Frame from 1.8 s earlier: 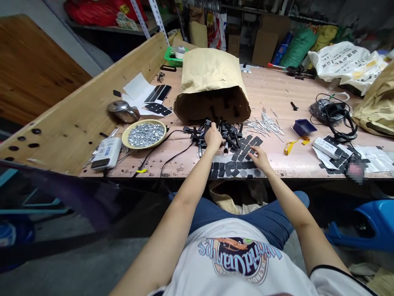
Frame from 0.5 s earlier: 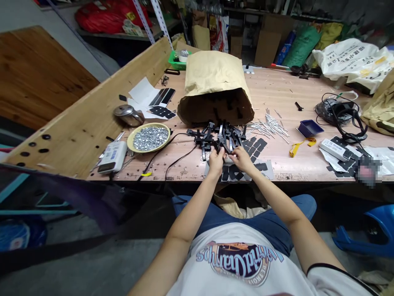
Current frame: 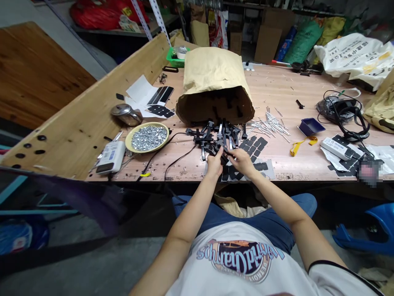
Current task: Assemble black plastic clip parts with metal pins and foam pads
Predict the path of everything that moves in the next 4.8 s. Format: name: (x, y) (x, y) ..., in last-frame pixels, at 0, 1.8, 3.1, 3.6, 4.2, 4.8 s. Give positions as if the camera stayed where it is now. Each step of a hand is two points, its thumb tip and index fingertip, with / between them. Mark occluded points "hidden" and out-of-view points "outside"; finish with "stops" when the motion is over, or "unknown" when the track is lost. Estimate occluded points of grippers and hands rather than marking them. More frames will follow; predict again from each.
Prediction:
bunch of black plastic clip parts: (222, 150) (223, 153) (231, 165) (231, 167) (231, 169) (230, 162)
left hand: (225, 147)/(222, 149) (235, 157)/(231, 155) (239, 165)/(231, 157) unknown
right hand: (231, 153)/(227, 150) (243, 138)/(242, 143) (257, 149)/(253, 149) (249, 172)/(242, 172) (243, 170)/(237, 167) (261, 134)/(262, 139)

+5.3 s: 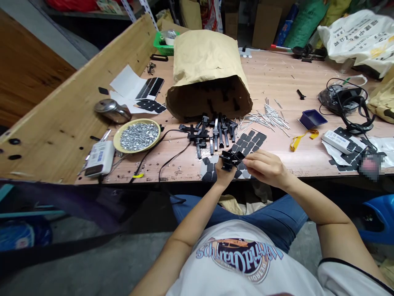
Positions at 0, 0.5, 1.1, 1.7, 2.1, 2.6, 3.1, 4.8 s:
bunch of black plastic clip parts: (231, 160) (232, 156) (233, 143) (239, 144) (244, 147) (240, 147) (244, 151) (241, 150)
left hand: (236, 161)/(230, 152) (237, 159)/(231, 153) (244, 146)/(233, 139) (250, 149)/(241, 141) (252, 151)/(244, 143) (251, 151)/(243, 142) (254, 152)/(246, 143) (250, 151)/(241, 143)
right hand: (247, 168)/(241, 168) (242, 165)/(235, 166) (279, 133)/(276, 133) (264, 127)/(263, 119) (248, 135)/(252, 133) (277, 122)/(280, 124) (285, 119)/(283, 120) (271, 132)/(273, 111)

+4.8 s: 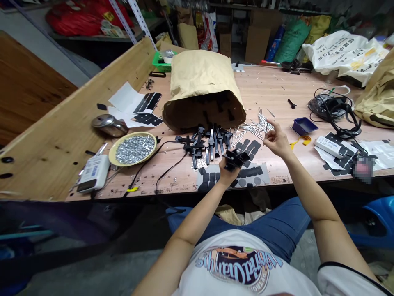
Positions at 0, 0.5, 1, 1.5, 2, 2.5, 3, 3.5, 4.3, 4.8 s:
bunch of black plastic clip parts: (236, 159) (234, 159) (239, 158) (239, 161) (238, 163) (239, 165) (241, 165) (243, 166) (244, 141) (242, 145)
left hand: (244, 160)/(235, 152) (242, 162)/(236, 160) (244, 163)/(238, 159) (243, 166)/(241, 163) (244, 167)/(239, 161) (242, 168)/(237, 163) (241, 169)/(237, 164) (242, 168)/(240, 157) (254, 142)/(248, 141) (202, 141)/(202, 139)
right hand: (264, 141)/(264, 121) (236, 167)/(229, 162) (243, 164)/(241, 149) (238, 167)/(235, 168) (237, 172)/(237, 159) (241, 179)/(235, 178) (243, 188)/(236, 188) (243, 187)/(236, 188) (256, 152)/(250, 153) (254, 150)/(253, 155)

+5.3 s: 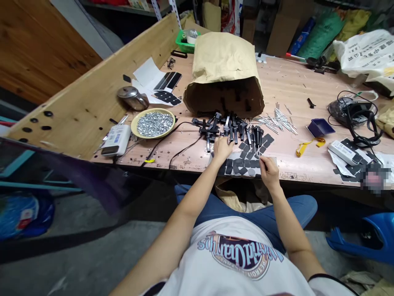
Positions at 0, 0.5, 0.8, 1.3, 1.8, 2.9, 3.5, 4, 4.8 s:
thin metal pin: (259, 158) (264, 169) (262, 171) (244, 160) (244, 162) (247, 167) stops
left hand: (234, 142)/(231, 139) (207, 139)/(211, 137) (216, 141)/(219, 143) (238, 152)/(233, 149) (240, 155)/(235, 153) (246, 164)/(241, 152) stops
right hand: (260, 160)/(255, 157) (266, 174)/(261, 172) (264, 176)/(259, 173) (246, 164)/(243, 164) (246, 164)/(244, 166) (248, 168)/(247, 173) (247, 169)/(247, 175) (248, 168)/(249, 175) (247, 169)/(246, 174)

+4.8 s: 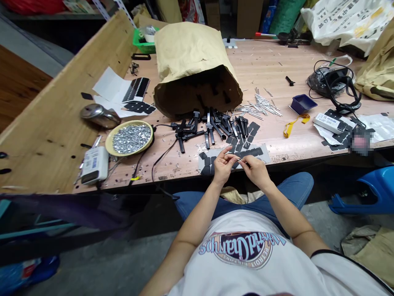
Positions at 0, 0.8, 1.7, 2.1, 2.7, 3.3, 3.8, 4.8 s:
thin metal pin: (238, 160) (240, 161) (251, 164) (243, 164) (264, 156) hidden hidden hidden
left hand: (236, 157)/(232, 146) (238, 160)/(233, 145) (232, 152)/(227, 145) (224, 149)/(221, 145) (222, 150)/(221, 147) (194, 150)/(194, 147) (196, 155)/(197, 157) (222, 154)/(214, 144)
right hand: (239, 160)/(239, 165) (239, 163)/(241, 168) (256, 165)/(250, 163) (252, 165)/(247, 164) (263, 160)/(259, 156) (246, 136)/(240, 137) unknown

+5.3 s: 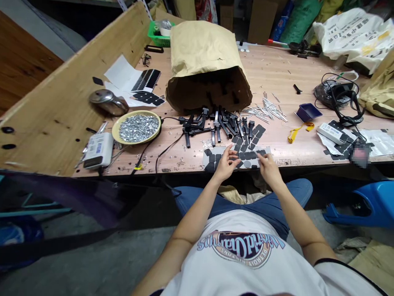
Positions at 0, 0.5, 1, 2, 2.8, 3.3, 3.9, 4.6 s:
thin metal pin: (257, 155) (249, 163) (264, 156) hidden hidden hidden hidden hidden
thin metal pin: hidden hidden hidden (248, 141) (226, 150) (228, 153) (231, 156) (244, 165)
left hand: (238, 159)/(233, 146) (231, 154)/(226, 146) (226, 151)/(223, 146) (199, 151)/(201, 150) (221, 146)/(219, 147) (224, 148)/(223, 150) (231, 151)/(230, 153) (225, 148)/(226, 150)
right hand: (259, 162)/(253, 158) (254, 165)/(250, 164) (259, 162)/(255, 160) (250, 144)/(252, 146) (228, 152)/(228, 154) (229, 154)/(229, 156) (234, 160)/(231, 157) (255, 163)/(250, 161)

